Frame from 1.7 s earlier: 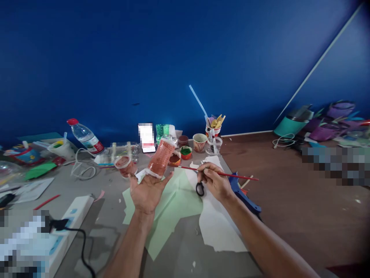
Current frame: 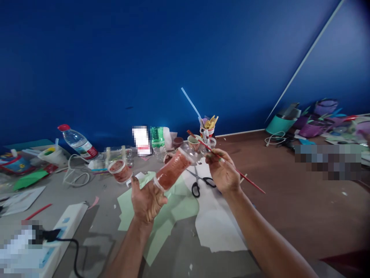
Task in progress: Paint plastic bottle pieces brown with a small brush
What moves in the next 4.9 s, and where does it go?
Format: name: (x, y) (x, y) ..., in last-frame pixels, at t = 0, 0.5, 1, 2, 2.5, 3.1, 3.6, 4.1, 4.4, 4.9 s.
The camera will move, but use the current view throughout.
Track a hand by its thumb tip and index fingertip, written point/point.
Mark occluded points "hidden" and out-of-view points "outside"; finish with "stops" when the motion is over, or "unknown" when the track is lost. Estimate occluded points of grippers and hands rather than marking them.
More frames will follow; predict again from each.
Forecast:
brown-painted plastic bottle piece: (175, 168) (183, 177) (173, 167) (159, 163) (160, 162) (163, 163) stops
thin red paintbrush: (224, 161) (220, 172) (215, 173) (205, 175) (204, 177) (203, 174) (205, 172) (208, 169) (208, 171) (212, 168)
left hand: (134, 177)/(160, 169) (142, 176)/(173, 174) (134, 176)/(165, 169) (125, 176)/(152, 163) (125, 176)/(151, 162) (129, 175)/(154, 163) stops
right hand: (220, 158)/(215, 151) (206, 164)/(201, 153) unknown

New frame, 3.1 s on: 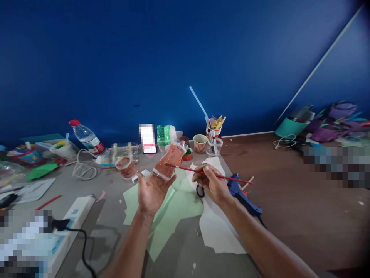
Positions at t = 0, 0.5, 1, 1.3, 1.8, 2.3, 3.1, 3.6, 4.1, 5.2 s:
thin red paintbrush: (210, 174) (212, 172) (215, 169) (215, 171) (219, 168) (220, 167) (217, 168) (215, 169) (213, 172) (212, 173)
right hand: (206, 164)/(199, 170) (206, 165)/(200, 170) (210, 163)/(203, 166) (207, 163)/(202, 167) (214, 160)/(208, 162) (216, 159)/(210, 162) (213, 159)/(207, 164) (210, 161)/(203, 167) (206, 167)/(200, 167) (201, 172)/(198, 169)

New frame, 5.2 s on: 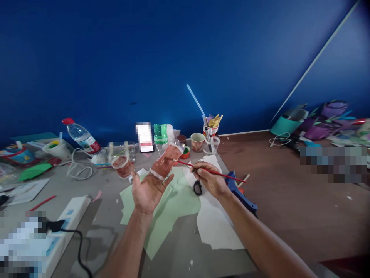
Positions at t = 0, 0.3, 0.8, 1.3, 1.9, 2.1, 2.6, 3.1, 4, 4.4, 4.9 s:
thin red paintbrush: (209, 171) (207, 172) (204, 175) (205, 173) (207, 170) (206, 171) (209, 168) (211, 168) (212, 166) (211, 168) (215, 165)
right hand: (198, 170)/(196, 167) (199, 171)/(193, 167) (197, 174)/(192, 172) (197, 172)/(193, 171) (199, 168)/(195, 166) (199, 168)/(195, 166) (201, 165)/(197, 164) (201, 165)/(198, 163) (204, 164)/(200, 162) stops

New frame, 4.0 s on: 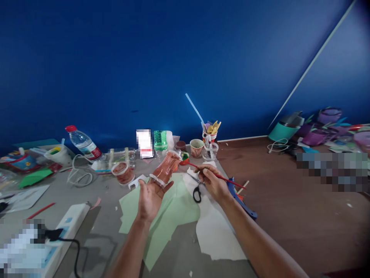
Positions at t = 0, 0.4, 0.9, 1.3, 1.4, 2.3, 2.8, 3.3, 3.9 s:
left hand: (139, 178)/(161, 169) (136, 177)/(159, 169) (135, 177)/(158, 167) (136, 177)/(158, 168) (136, 177)/(158, 168) (133, 177)/(156, 166) (132, 177)/(155, 166) (129, 179)/(150, 165) (131, 178)/(150, 165)
right hand: (203, 171)/(199, 170) (202, 172)/(198, 170) (203, 170)/(200, 168) (202, 170)/(198, 169) (202, 170)/(198, 169) (197, 175)/(193, 174) (197, 175)/(193, 174) (197, 176)/(193, 175) (201, 173)/(197, 170)

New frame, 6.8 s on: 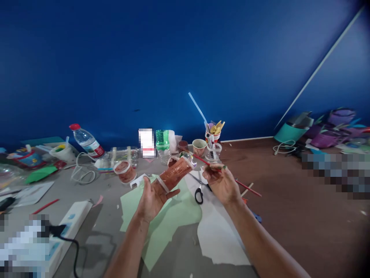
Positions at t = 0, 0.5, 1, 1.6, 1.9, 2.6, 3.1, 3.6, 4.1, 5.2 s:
brown-painted plastic bottle piece: (175, 173) (166, 170) (166, 168) (167, 168) (167, 168) (164, 167) (163, 168) (166, 169) stops
thin red paintbrush: (224, 175) (207, 182) (207, 180) (208, 181) (207, 181) (208, 179) (205, 181) (213, 177) stops
left hand: (145, 175)/(169, 173) (133, 176)/(159, 167) (134, 175)/(160, 168) (139, 175)/(161, 169) (138, 175)/(160, 168) (132, 175)/(157, 166) (133, 175)/(157, 166) (136, 175)/(159, 167) (136, 175)/(159, 166) (150, 179)/(164, 171)
right hand: (221, 168)/(211, 167) (198, 180)/(195, 179) (198, 178)/(195, 177) (199, 177)/(195, 176) (198, 177)/(195, 177) (198, 177)/(194, 177) (196, 178)/(193, 178) (204, 171)/(200, 170) stops

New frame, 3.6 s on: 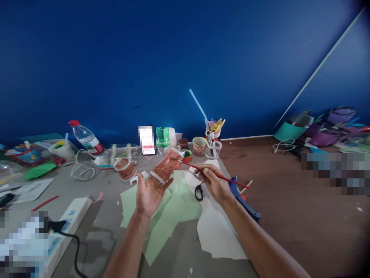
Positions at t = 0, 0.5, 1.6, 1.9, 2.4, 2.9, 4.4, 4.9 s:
left hand: (137, 171)/(159, 163) (137, 171)/(159, 163) (151, 175)/(165, 167) (137, 171)/(157, 164) (134, 172)/(156, 162) (130, 173)/(153, 161) stops

